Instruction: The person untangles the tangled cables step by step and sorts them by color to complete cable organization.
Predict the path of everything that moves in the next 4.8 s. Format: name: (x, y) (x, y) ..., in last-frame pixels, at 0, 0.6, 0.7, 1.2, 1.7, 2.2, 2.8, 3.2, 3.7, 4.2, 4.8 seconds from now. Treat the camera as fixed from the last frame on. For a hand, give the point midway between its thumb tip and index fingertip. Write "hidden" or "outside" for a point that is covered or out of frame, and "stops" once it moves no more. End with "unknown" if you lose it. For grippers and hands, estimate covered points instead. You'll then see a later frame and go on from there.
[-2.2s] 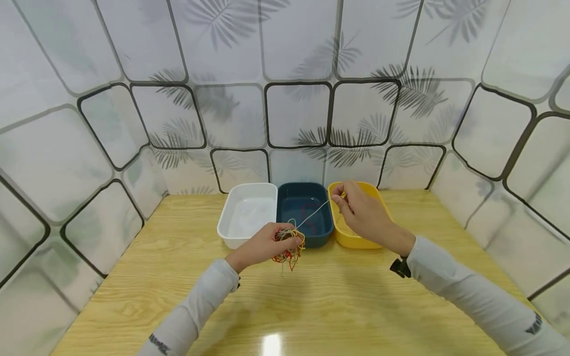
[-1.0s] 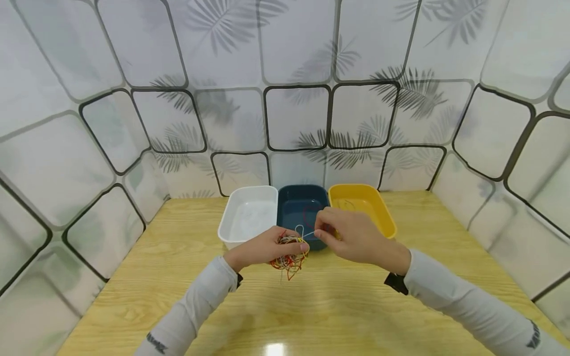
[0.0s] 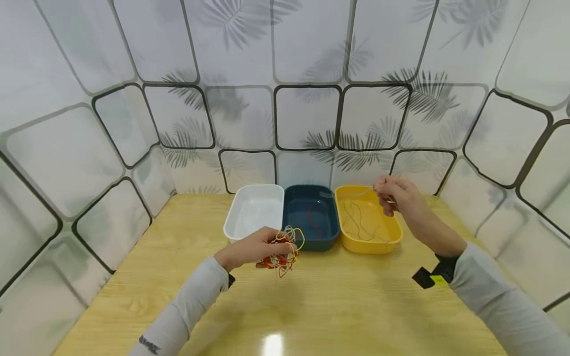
tangled bundle of colored cables: (282, 252) (277, 247) (280, 250) (281, 254) (291, 253) (296, 253) (299, 254) (297, 255) (297, 254) (297, 249) (288, 253)
thin white cable: (372, 203) (379, 217) (379, 219) (374, 228) (370, 229) (372, 234) hidden hidden hidden hidden hidden
thin yellow cable: (300, 235) (293, 229) (296, 232) (297, 237) (309, 235) (317, 237) (320, 244) (314, 242) (323, 242) (331, 226) (358, 187)
left hand: (291, 249) (292, 245) (294, 248) (294, 253) (306, 252) (310, 255) (315, 252) (312, 252) (311, 251) (307, 248) (299, 249)
right hand: (371, 191) (378, 196) (378, 201) (375, 213) (368, 213) (358, 213) (315, 232) (312, 240) (324, 233) (338, 213) (379, 181)

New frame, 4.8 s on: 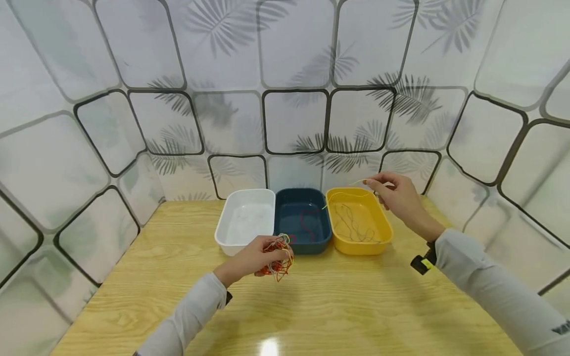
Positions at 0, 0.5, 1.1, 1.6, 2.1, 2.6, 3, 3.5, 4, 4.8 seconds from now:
tangled bundle of colored cables: (278, 257) (281, 260) (277, 257) (279, 253) (284, 253) (288, 252) (295, 253) (291, 256) (285, 261) (284, 261)
thin yellow cable: (344, 189) (296, 187) (253, 218) (245, 219) stops
thin yellow cable: hidden hidden hidden hidden (294, 245) (298, 240) (302, 236) (303, 238) (313, 236) (316, 227)
left hand: (289, 253) (294, 255) (290, 254) (290, 248) (295, 249) (302, 247) (309, 249) (303, 252) (298, 256) (294, 259)
right hand: (367, 182) (310, 187) (262, 220) (263, 214) (278, 210) (303, 235) (307, 236) (311, 235) (321, 227) (339, 204)

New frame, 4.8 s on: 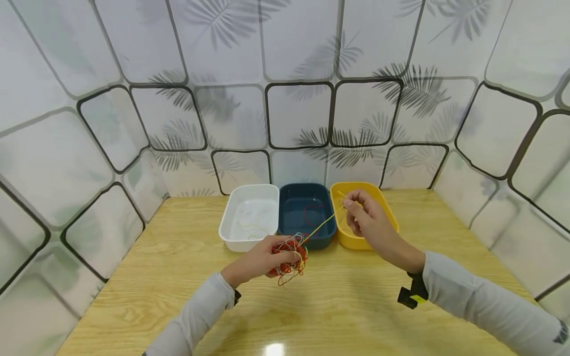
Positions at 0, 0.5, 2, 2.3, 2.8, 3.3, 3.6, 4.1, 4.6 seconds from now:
tangled bundle of colored cables: (289, 258) (289, 259) (285, 258) (284, 260) (280, 250) (280, 250) (283, 249) (294, 252) (296, 256)
thin yellow cable: (322, 224) (324, 188) (258, 219) (255, 222) (253, 223) hidden hidden hidden hidden
left hand: (300, 256) (300, 254) (298, 250) (298, 251) (293, 241) (292, 244) (295, 245) (307, 245) (309, 251)
right hand: (346, 200) (379, 167) (273, 219) (269, 225) (278, 216) (304, 226) (321, 234) (324, 230) (317, 235)

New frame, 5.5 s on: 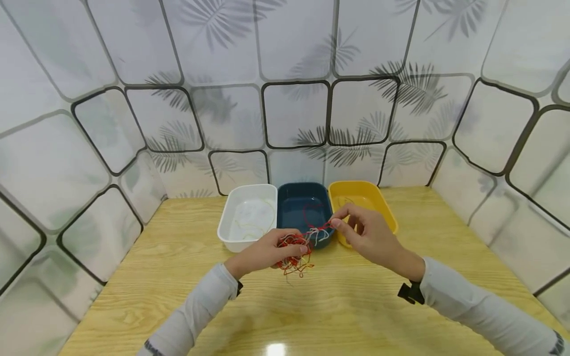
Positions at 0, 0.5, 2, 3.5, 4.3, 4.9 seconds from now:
tangled bundle of colored cables: (294, 253) (293, 252) (279, 251) (281, 251) (283, 253) (293, 265)
thin red cable: (322, 227) (333, 217) (315, 168) (301, 215) stops
thin white cable: (315, 234) (308, 232) (291, 228) (293, 229) (294, 230) (308, 244)
left hand: (306, 249) (303, 248) (290, 246) (293, 246) (294, 248) (307, 260)
right hand: (334, 223) (354, 204) (337, 189) (327, 224) (311, 252) (316, 245)

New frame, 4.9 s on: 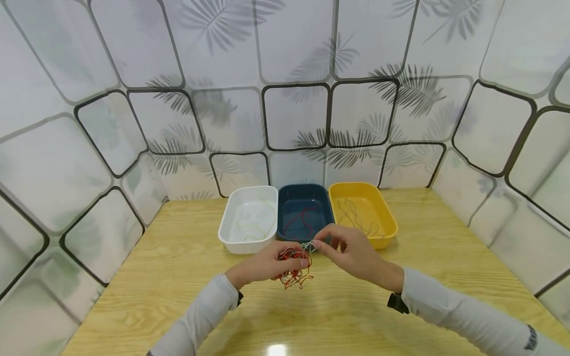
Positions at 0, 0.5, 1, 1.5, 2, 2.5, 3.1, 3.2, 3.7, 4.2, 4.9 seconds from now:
tangled bundle of colored cables: (293, 266) (290, 265) (289, 264) (278, 263) (279, 263) (277, 263) (280, 261) (281, 260) (291, 258) (292, 259) (296, 261)
thin white cable: (308, 245) (318, 241) (333, 216) (379, 204) (375, 221) (370, 226) (367, 229) (367, 229) hidden hidden hidden
thin white cable: hidden hidden (315, 245) (299, 234) (302, 234) (301, 235) (305, 233) (306, 232) (312, 232) (314, 235) (317, 234)
left hand: (306, 262) (301, 259) (301, 258) (290, 259) (291, 258) (290, 257) (294, 256) (295, 256) (303, 254) (305, 254) (309, 257)
right hand: (316, 246) (331, 236) unknown

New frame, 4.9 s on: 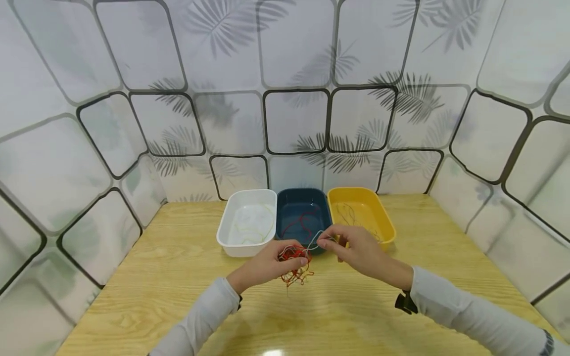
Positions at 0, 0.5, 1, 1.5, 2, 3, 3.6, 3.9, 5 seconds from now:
tangled bundle of colored cables: (295, 264) (293, 260) (293, 256) (287, 253) (287, 253) (279, 261) (282, 260) (286, 258) (290, 257)
thin white cable: (315, 237) (315, 235) (323, 227) (329, 224) (340, 215) (398, 186) (366, 225) (365, 229) hidden
left hand: (307, 259) (304, 253) (302, 251) (296, 247) (295, 248) (287, 256) (291, 255) (294, 255) (298, 252)
right hand: (320, 245) (325, 235) (340, 214) (365, 197) (383, 184) (402, 161) (373, 217) (372, 223) (320, 244)

